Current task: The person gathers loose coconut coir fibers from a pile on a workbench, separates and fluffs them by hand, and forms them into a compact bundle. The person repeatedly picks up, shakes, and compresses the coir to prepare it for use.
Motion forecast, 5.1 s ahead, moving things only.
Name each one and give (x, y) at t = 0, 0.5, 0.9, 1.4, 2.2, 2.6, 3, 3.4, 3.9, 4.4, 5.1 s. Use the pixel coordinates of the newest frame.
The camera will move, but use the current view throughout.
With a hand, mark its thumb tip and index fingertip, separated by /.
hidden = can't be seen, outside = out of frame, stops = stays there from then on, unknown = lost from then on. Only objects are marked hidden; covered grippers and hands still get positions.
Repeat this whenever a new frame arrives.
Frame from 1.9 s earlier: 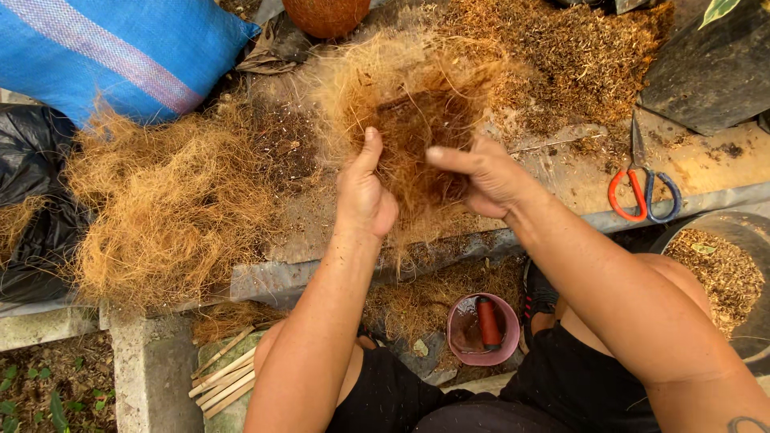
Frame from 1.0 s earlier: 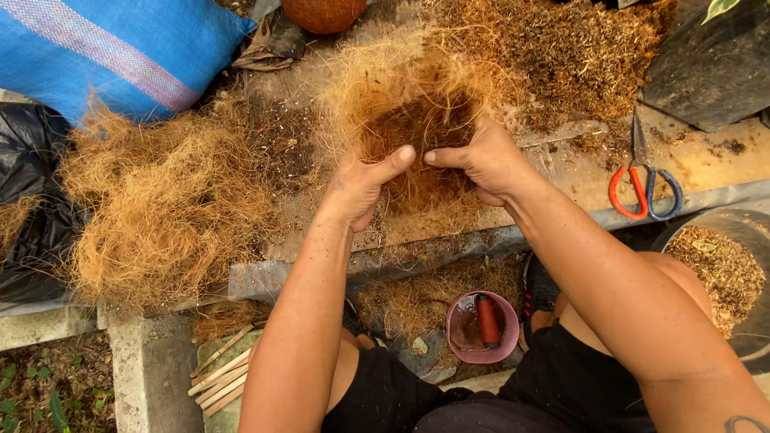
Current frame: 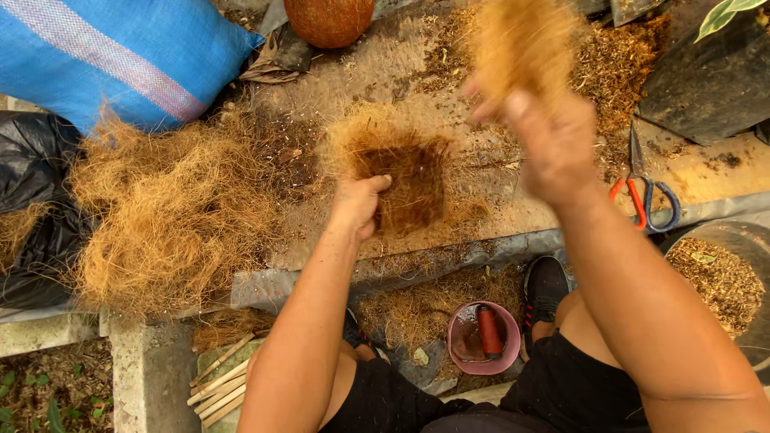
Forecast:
brown coir fiber bundle: (395, 174) (396, 160) (415, 169) (432, 193) (425, 163) (413, 160) (427, 174) (426, 174) (404, 160) (336, 109) (315, 123)
left hand: (390, 172)/(387, 157) (380, 187)/(354, 168) (410, 188)/(382, 177) (433, 190)/(393, 164) (408, 173)/(373, 171) (390, 173)/(377, 170) (403, 193)/(389, 164) (403, 204)/(395, 171) (383, 175)/(356, 153) (320, 125)/(337, 118) (296, 147)/(305, 137)
right hand: (513, 103)/(488, 100) (422, 177)/(439, 183) (439, 167)/(444, 150) (459, 138)/(459, 138) (457, 126)/(457, 123) (455, 140)/(450, 129) (452, 145)/(447, 128) (455, 166)/(441, 118) (447, 99)/(427, 106) (441, 187)/(429, 181) (411, 230)/(407, 200)

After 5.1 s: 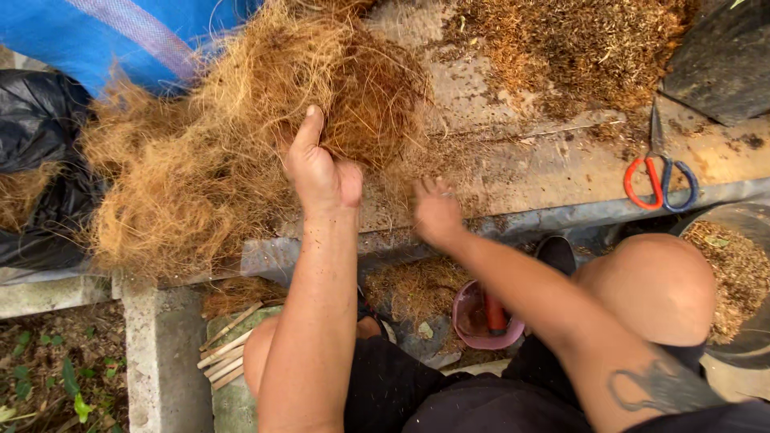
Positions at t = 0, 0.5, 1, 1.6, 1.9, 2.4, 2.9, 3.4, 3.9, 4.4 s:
brown coir fiber bundle: (331, 87) (324, 88) (433, 121) (443, 171) (458, 169) (438, 155) (444, 173) (450, 179) stops
left hand: (311, 110)/(320, 101) (314, 116)/(295, 111) (396, 157)/(367, 156) (397, 204)/(374, 203) (454, 203)/(450, 177) (466, 178)/(449, 163) (460, 200)/(460, 173) (431, 188)/(439, 158) (448, 212)/(430, 157) (456, 207)/(454, 170)
right hand: (422, 206)/(418, 176) (356, 211)/(353, 180) (473, 127)/(463, 122) (466, 166)/(474, 158) (474, 164)/(477, 147) (443, 138)/(457, 123) (426, 142)/(447, 117) (457, 165)/(485, 154) (476, 168)/(480, 163) (449, 140)/(474, 133)

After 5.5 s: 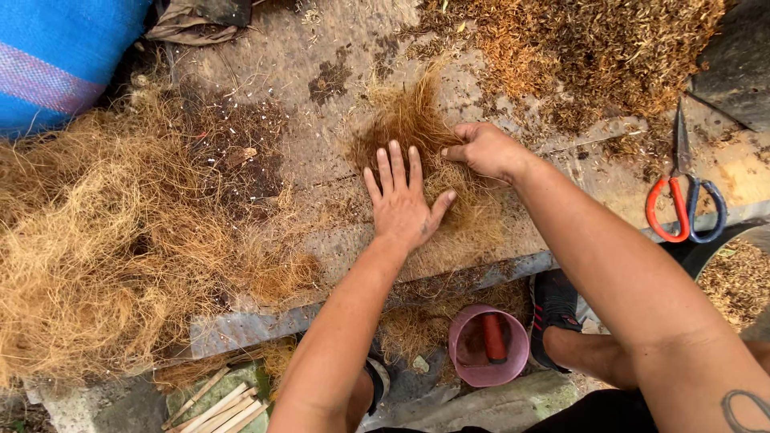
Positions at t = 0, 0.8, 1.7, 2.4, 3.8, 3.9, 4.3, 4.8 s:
brown coir fiber bundle: (427, 168) (443, 179) (439, 178) (430, 186) (423, 172) stops
small golden coir tuft: hidden hidden hidden hidden (332, 172) (350, 156) (358, 160) (430, 160)
left hand: (453, 188)/(411, 145) (439, 203)/(422, 142) (444, 221)/(425, 157) (431, 236)/(423, 202) (289, 153)/(302, 152) (307, 132)/(320, 133) (352, 189)/(354, 172) (389, 192)/(371, 177)
right hand: (437, 152)/(433, 141) (461, 172)/(466, 171) (463, 174)/(496, 157) (395, 159)/(411, 128) (334, 160)/(337, 133) (346, 138)/(351, 119) (361, 153)/(348, 146) (430, 157)/(433, 148)

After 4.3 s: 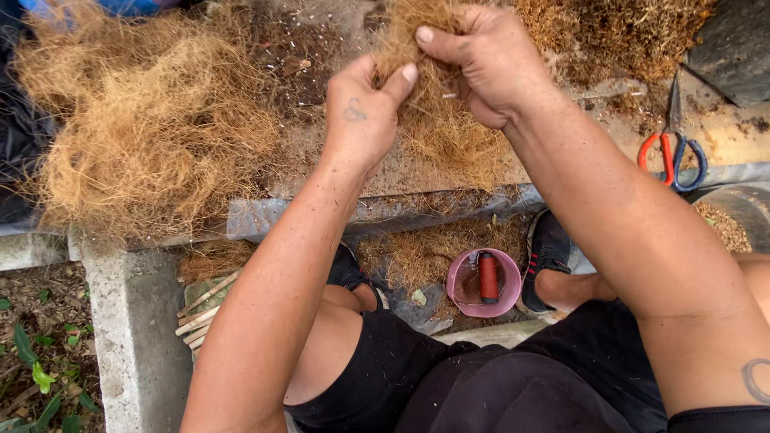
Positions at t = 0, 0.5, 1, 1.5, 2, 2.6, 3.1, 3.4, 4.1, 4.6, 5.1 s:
brown coir fiber bundle: (455, 138) (455, 138) (455, 138) (455, 138) (455, 138) (455, 138) (455, 138) (455, 138) (469, 105) (469, 102) (466, 108)
small golden coir tuft: (421, 42) (470, 72) (461, 75) (472, 32) (532, 39) (487, 64) hidden hidden hidden hidden hidden
left hand: (412, 67)/(413, 60) (433, 95)/(417, 86) (429, 70)/(393, 46) (439, 122)/(434, 93) (256, 98)/(255, 95) (273, 90)/(269, 88) (288, 95)/(282, 94) (291, 98)/(287, 98) (451, 136)/(475, 105) (438, 146)/(471, 120) (441, 147)/(476, 117)
right hand: (427, 33)/(417, 27) (471, 68)/(474, 63) (463, 83)/(457, 69) (479, 39)/(472, 36) (532, 53)/(532, 44) (495, 75)/(501, 71) (434, 125)/(466, 90) (438, 138)/(459, 95) (472, 103)/(479, 106) (474, 91)/(477, 82) (471, 99)/(471, 82)

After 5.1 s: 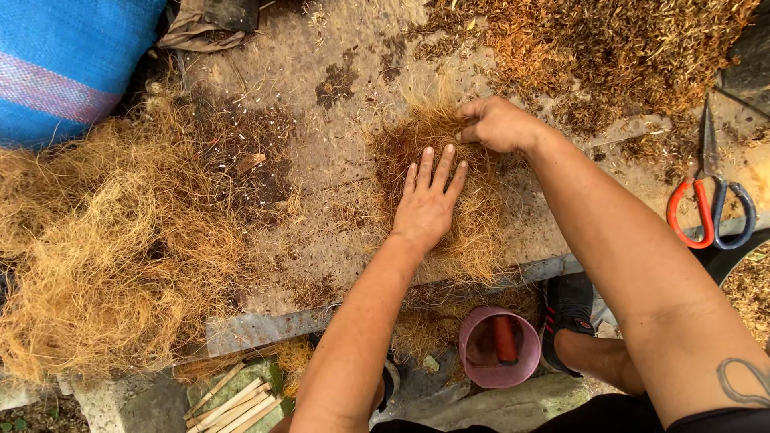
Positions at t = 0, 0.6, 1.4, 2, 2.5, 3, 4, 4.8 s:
brown coir fiber bundle: (445, 180) (443, 181) (444, 181) (416, 165) stops
fluffy light golden coir clump: hidden hidden hidden hidden hidden hidden (120, 197) (1, 164)
left hand: (429, 200)/(464, 160) (441, 201)/(466, 164) (431, 199)/(465, 163) (405, 184)/(450, 126) (276, 188)/(292, 195) (220, 326)/(209, 304) (130, 195)/(91, 193) outside
right hand: (456, 139)/(454, 115) (421, 120)/(407, 105) (466, 134)/(473, 127) (510, 126)/(522, 108) (308, 212)/(304, 222) (426, 217)/(413, 216) (431, 340)/(423, 311) (175, 217)/(182, 124)

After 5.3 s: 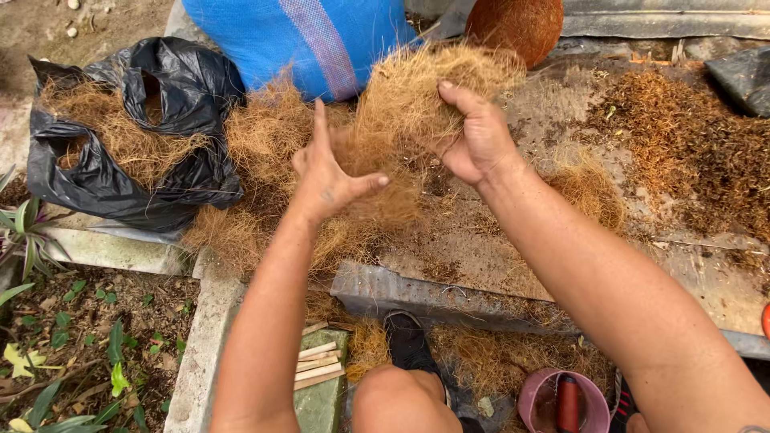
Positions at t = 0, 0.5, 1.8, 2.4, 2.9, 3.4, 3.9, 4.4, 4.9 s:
fluffy light golden coir clump: (427, 96) hidden (575, 204) (543, 230) (533, 259) (541, 272) (536, 271) (532, 277) (536, 283)
left hand: (388, 183)/(317, 104) (298, 201)/(255, 150) (552, 190)/(536, 184) (525, 215)/(516, 221) (506, 241)/(501, 254) (515, 251)/(503, 261) (506, 265)/(491, 261) (498, 268)/(480, 238) (496, 260)/(496, 250)

